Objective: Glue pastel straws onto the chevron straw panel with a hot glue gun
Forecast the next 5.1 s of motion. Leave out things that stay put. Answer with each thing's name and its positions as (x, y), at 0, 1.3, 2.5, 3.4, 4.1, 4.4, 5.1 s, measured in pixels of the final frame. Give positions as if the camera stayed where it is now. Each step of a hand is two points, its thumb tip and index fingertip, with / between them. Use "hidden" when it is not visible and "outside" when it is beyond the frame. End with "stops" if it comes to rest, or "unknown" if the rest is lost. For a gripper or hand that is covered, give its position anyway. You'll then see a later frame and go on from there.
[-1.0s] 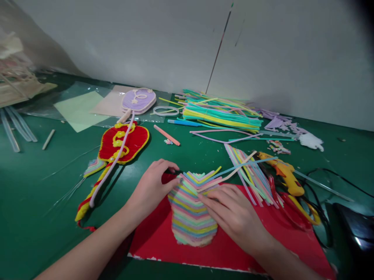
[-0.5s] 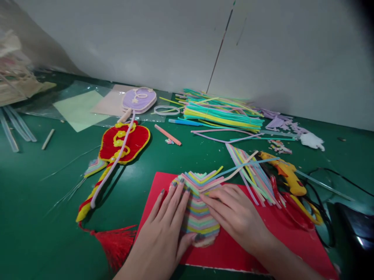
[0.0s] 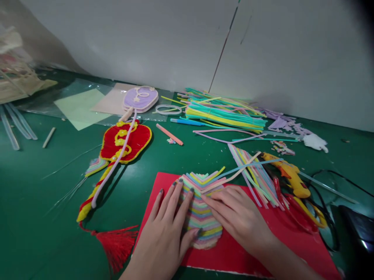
mint green pipe cleaner straw: (196, 191) (198, 192) (228, 205) (236, 177) (228, 183) stops
left hand: (196, 226)/(194, 192) (197, 225)/(198, 193) (196, 223)/(198, 193) (196, 222)/(199, 193) (192, 221)/(204, 197) stops
right hand: (214, 205)/(203, 199) (214, 207)/(202, 198) (209, 200)/(204, 196) (207, 196)/(203, 195) (227, 213)/(222, 191) (224, 215)/(220, 187) (223, 215)/(218, 188)

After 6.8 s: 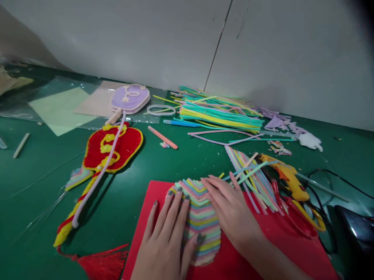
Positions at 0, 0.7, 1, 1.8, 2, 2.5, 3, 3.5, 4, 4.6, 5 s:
yellow hot glue gun: (288, 174) (288, 174) (288, 174) (288, 174) (288, 174) (286, 165) outside (246, 173) (246, 165) (268, 153) (252, 157)
mint green pipe cleaner straw: (229, 186) (228, 188) (229, 188) (228, 187) (227, 188) (227, 188) (227, 188) (227, 188) (227, 188) (223, 179) (221, 177)
left hand: (191, 234)/(190, 202) (194, 238)/(204, 209) (194, 238)/(203, 208) (197, 238)/(202, 207) (197, 237)/(204, 206) (195, 231)/(200, 202) (191, 227)/(195, 198) (184, 239)/(182, 192) (191, 232)/(184, 185) (187, 169)/(188, 167) (198, 183)/(198, 171)
right hand: (210, 195)/(201, 182) (221, 227)/(212, 201) (218, 230)/(211, 203) (219, 230)/(214, 201) (289, 193)/(281, 184) (290, 167)/(288, 174) outside/(372, 175) (245, 196)/(257, 180) (241, 183)/(255, 171) (259, 175)/(276, 162) (247, 174)/(259, 164)

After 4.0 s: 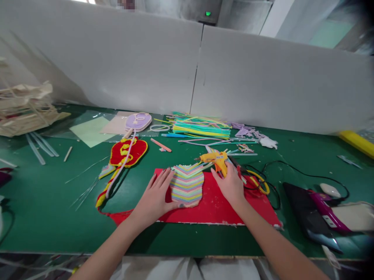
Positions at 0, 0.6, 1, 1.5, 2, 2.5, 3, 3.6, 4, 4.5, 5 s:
yellow hot glue gun: (217, 159) (226, 147) (221, 152) (223, 152) (217, 154) (211, 157) (195, 162) (195, 163) (195, 163) (201, 166) (207, 170)
mint green pipe cleaner straw: (200, 170) (200, 166) (201, 167) (203, 168) (201, 169) (199, 177) (197, 179) stops
left hand: (181, 202)/(176, 172) (177, 160)/(178, 160) (185, 171)/(186, 165) (186, 169)/(189, 164) (174, 167)/(174, 167) (174, 175)/(171, 177) (173, 179)/(170, 180) stops
right hand: (214, 169)/(223, 162) (220, 160)/(232, 153) (217, 163)/(227, 157) (217, 163)/(228, 157) (213, 166)/(224, 158) (211, 170)/(219, 159) (201, 173)/(204, 164) (202, 174)/(204, 166) (202, 174)/(205, 166) (207, 179)/(211, 170) (215, 184)/(217, 176)

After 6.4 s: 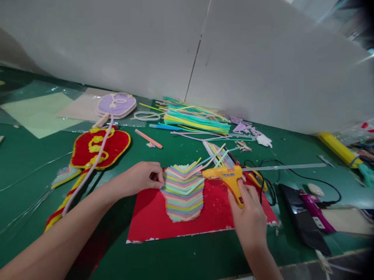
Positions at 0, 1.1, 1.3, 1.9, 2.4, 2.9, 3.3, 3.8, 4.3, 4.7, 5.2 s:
yellow hot glue gun: (227, 175) (230, 172) (230, 172) (258, 155) (243, 153) stops
mint green pipe cleaner straw: (198, 184) (199, 183) (199, 183) (201, 180) (202, 176) (200, 174) stops
left hand: (163, 185)/(159, 186) (163, 185)/(159, 186) (163, 185)/(160, 186) (165, 179)/(163, 181) (167, 169)/(166, 172) (165, 169)/(165, 172) (164, 169)/(164, 173) (185, 190)/(186, 172) (186, 210)/(179, 174) (183, 207)/(178, 174) (183, 202)/(175, 177)
right hand: (232, 192)/(236, 179) (236, 189)/(239, 177) (237, 189)/(239, 176) (250, 164)/(258, 162) (226, 161)/(223, 159) (209, 171)/(207, 174) (212, 167)/(209, 169) (210, 168)/(207, 172) stops

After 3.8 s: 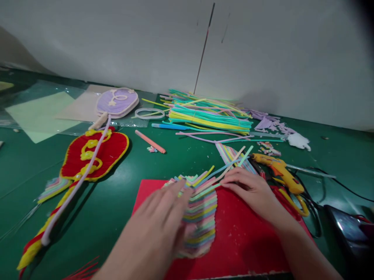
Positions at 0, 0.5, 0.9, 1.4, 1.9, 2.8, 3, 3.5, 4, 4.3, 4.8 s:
left hand: (190, 220)/(192, 192) (192, 244)/(183, 196) (189, 238)/(182, 194) (188, 232)/(179, 194) (187, 229)/(188, 194) (183, 232)/(193, 200) (184, 233)/(193, 201) (184, 231)/(193, 201) (199, 242)/(202, 208) (197, 239)/(199, 203) (198, 236)/(199, 202)
right hand: (225, 183)/(222, 187) (224, 185)/(221, 188) (224, 185)/(220, 188) (224, 185)/(220, 189) (224, 185)/(220, 188) (222, 183)/(217, 183) (229, 192)/(220, 183) (214, 210)/(211, 181) (215, 208)/(211, 181) (216, 209)/(210, 183) (220, 209)/(210, 187)

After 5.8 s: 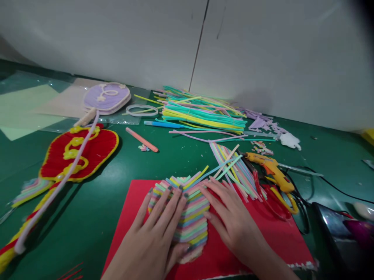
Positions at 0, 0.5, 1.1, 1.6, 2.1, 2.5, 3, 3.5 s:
left hand: (186, 237)/(188, 202) (182, 227)/(185, 197) (156, 185)/(159, 185) (156, 183)/(156, 186) stops
right hand: (206, 212)/(199, 189) (209, 211)/(202, 188) (177, 220)/(168, 199) stops

